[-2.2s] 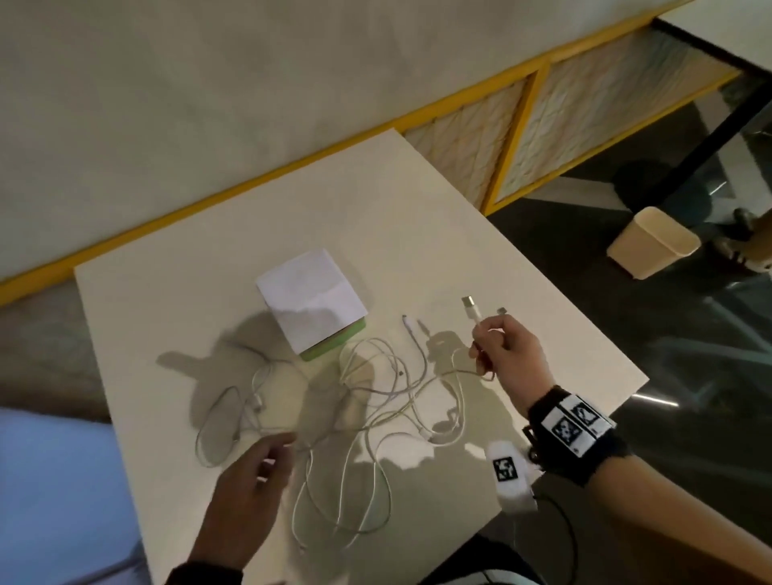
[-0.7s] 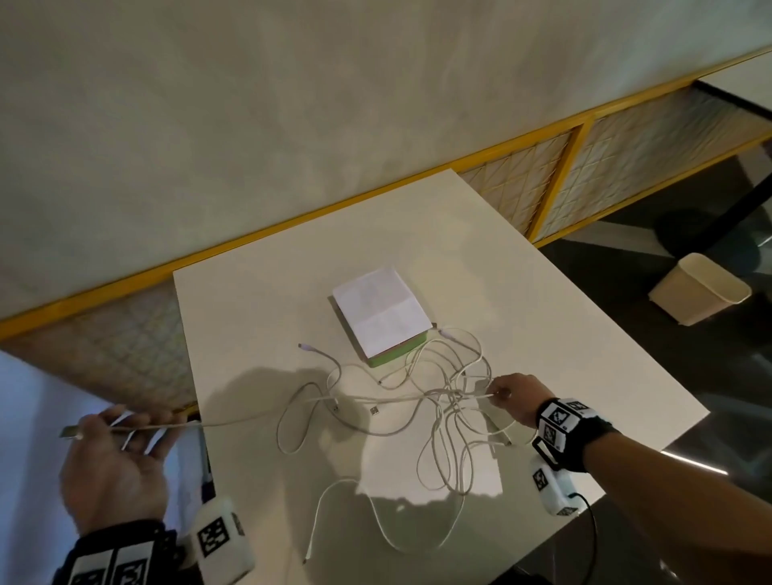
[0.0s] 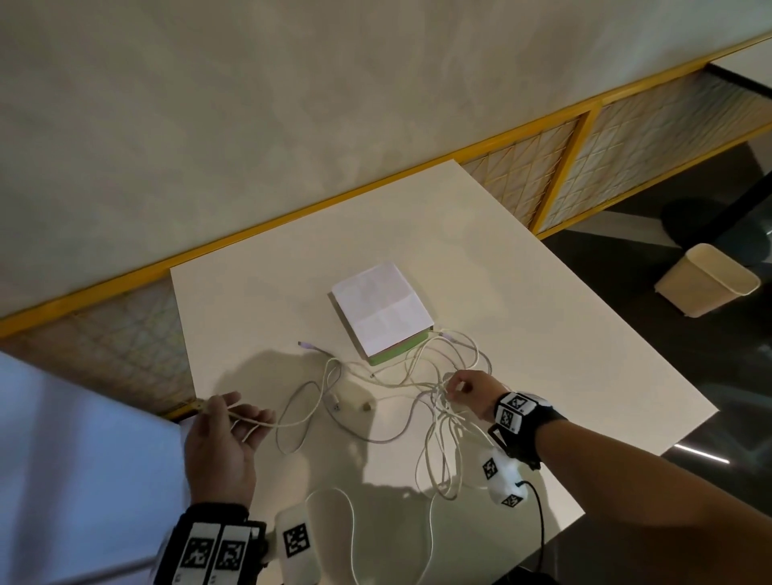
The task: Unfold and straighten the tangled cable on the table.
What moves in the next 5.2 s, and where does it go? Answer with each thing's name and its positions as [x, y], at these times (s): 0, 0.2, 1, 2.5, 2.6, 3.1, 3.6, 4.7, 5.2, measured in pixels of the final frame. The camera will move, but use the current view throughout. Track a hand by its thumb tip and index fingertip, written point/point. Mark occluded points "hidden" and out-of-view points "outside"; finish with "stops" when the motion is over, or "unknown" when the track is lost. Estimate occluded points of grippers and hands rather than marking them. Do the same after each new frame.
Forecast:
bunch of white charging cables: [416, 398] [410, 382] [410, 379] [411, 391] [407, 390] [396, 402] [361, 422] [343, 429] [381, 435]
left hand: [214, 395]/[239, 397] [258, 390]/[278, 402] [279, 307]/[308, 317] [241, 465]/[255, 473] [247, 455]/[258, 470] [253, 459]/[267, 466] [244, 447]/[267, 455] [289, 441]/[286, 466] [134, 433]/[141, 472]
right hand: [448, 395]/[451, 394] [454, 363]/[455, 371] [432, 368]/[448, 377] [492, 333]/[491, 321] [465, 320]/[468, 314] [484, 315]/[479, 321] [297, 465]/[284, 465] [350, 421]/[364, 435] [472, 459]/[466, 405]

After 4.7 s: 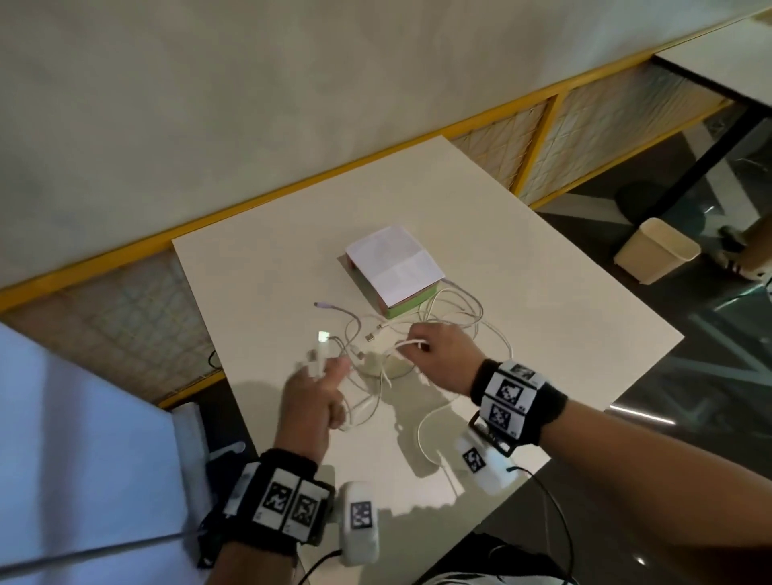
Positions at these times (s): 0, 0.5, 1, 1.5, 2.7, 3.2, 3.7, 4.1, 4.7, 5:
bunch of white charging cables: [392, 350] [422, 358] [431, 336] [415, 365] [448, 360] [420, 366] [431, 359] [430, 362] [451, 337] [445, 350]
left hand: [344, 364]/[346, 384] [201, 359]/[220, 388] [229, 353]/[258, 356] [119, 417]/[129, 429] [263, 462]/[280, 481] [255, 459]/[262, 482] [255, 448]/[258, 467] [260, 445]/[264, 464] [301, 360]/[336, 369] [311, 367]/[331, 377]
right hand: [397, 344]/[409, 356] [495, 381]/[484, 339] [298, 404]/[305, 405] [445, 377]/[462, 384] [573, 343]/[546, 321] [435, 328]/[430, 319] [476, 303]/[488, 300] [474, 313]/[481, 309] [384, 383]/[378, 392] [372, 411]/[365, 419]

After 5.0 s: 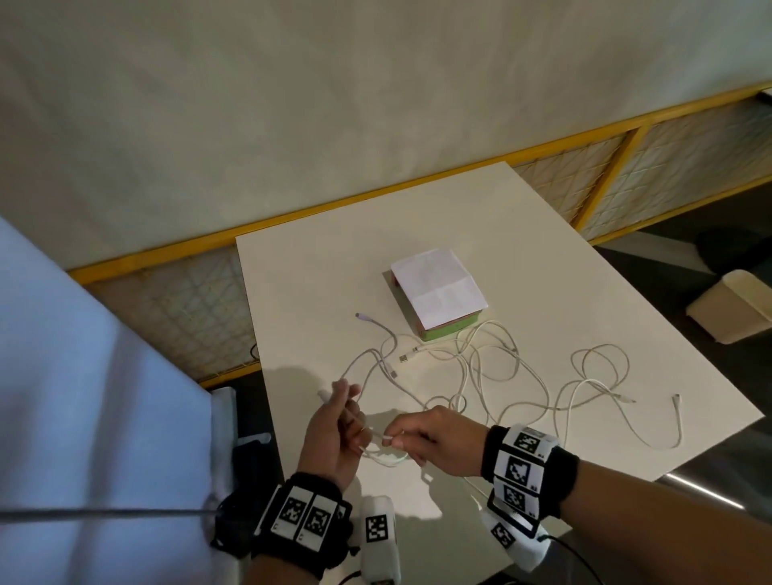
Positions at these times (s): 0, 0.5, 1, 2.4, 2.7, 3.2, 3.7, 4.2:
bunch of white charging cables: [476, 386] [468, 391] [458, 386] [436, 419] [412, 428] [420, 423] [430, 436] [423, 442]
left hand: [340, 380]/[357, 392] [250, 401]/[266, 419] [196, 439]/[199, 465] [206, 449]/[207, 478] [220, 435]/[224, 454] [235, 414]/[242, 430] [254, 423]/[260, 441] [228, 403]/[235, 423]
right hand: [392, 435]/[384, 441] [436, 427]/[443, 430] [537, 297]/[539, 309] [432, 376]/[414, 368] [417, 351]/[405, 346] [407, 366]/[391, 350] [407, 391]/[401, 376] [412, 350]/[424, 351]

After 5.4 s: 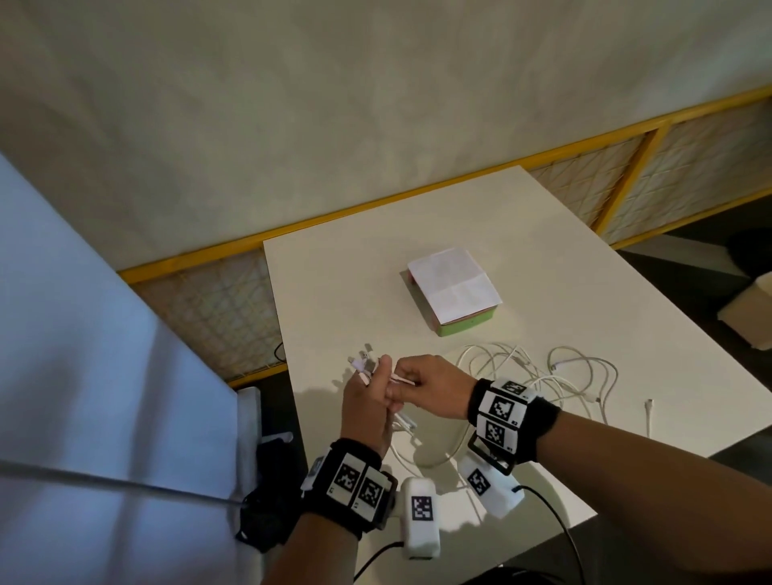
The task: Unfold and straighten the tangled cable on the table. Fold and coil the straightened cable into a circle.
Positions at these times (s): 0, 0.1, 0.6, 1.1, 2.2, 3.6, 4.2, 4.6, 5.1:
bunch of white charging cables: [495, 368] [495, 368] [425, 385] [432, 376] [480, 405] [494, 401] [509, 404] [433, 390] [511, 398]
left hand: [386, 358]/[393, 382] [365, 353]/[379, 375] [253, 329]/[271, 343] [213, 329]/[227, 345] [213, 398]/[242, 417] [256, 342]/[308, 355] [319, 349]/[325, 363] [279, 376]/[273, 383] [242, 370]/[267, 405]
right hand: [382, 387]/[400, 395] [389, 392]/[404, 393] [474, 381]/[476, 382] [549, 345]/[563, 352] [623, 363]/[604, 342] [353, 404]/[383, 415] [373, 409]/[400, 424] [424, 394]/[452, 405] [422, 423]/[444, 422]

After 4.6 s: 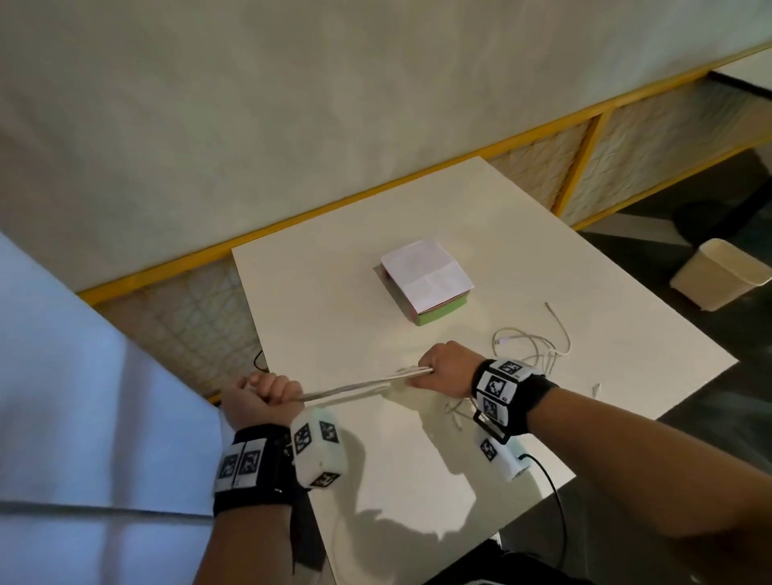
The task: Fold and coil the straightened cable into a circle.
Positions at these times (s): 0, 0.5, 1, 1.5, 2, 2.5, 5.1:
bunch of white charging cables: [416, 374] [490, 374] [492, 369] [435, 372] [429, 353] [430, 358] [463, 353]
left hand: [263, 377]/[257, 385] [223, 376]/[253, 409] [208, 385]/[222, 411] [279, 401]/[294, 407] [422, 342]/[431, 379] [374, 324]/[397, 333] [240, 406]/[246, 406]
right hand: [407, 380]/[436, 387] [409, 408]/[430, 405] [425, 398]/[448, 399] [436, 371]/[453, 377] [436, 347]/[445, 356] [429, 359]/[443, 368] [562, 326]/[573, 337]

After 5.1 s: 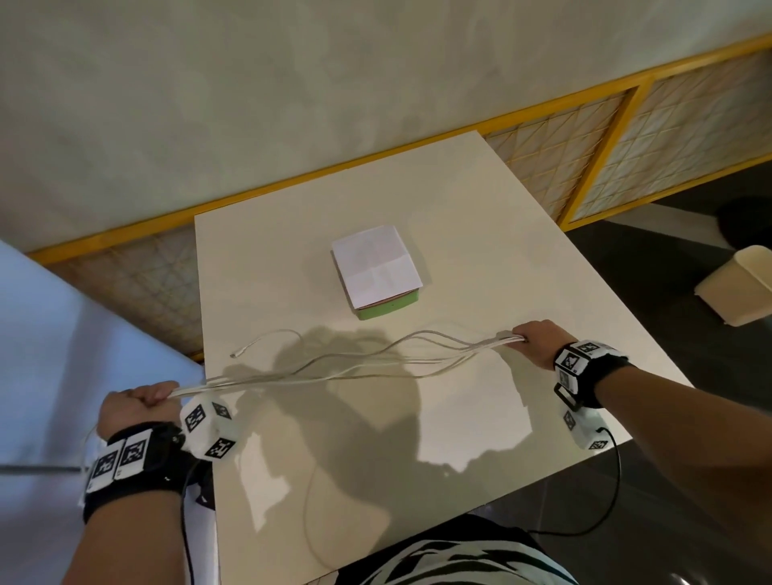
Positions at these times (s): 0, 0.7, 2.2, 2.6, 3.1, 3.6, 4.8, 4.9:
bunch of white charging cables: [380, 362] [339, 373] [297, 387] [327, 384] [378, 392] [327, 448] [331, 407] [324, 404]
left hand: [132, 392]/[130, 395] [115, 382]/[111, 384] [243, 352]/[229, 374] [210, 354]/[186, 373] [194, 350]/[190, 381] [213, 366]/[198, 391] [279, 355]/[279, 382] [287, 359]/[281, 376]
right hand: [505, 342]/[516, 355] [508, 361]/[513, 348] [269, 398]/[289, 397] [340, 388]/[363, 396] [423, 390]/[436, 398] [311, 439]/[305, 343] [278, 347]/[295, 346] [268, 339]/[288, 343]

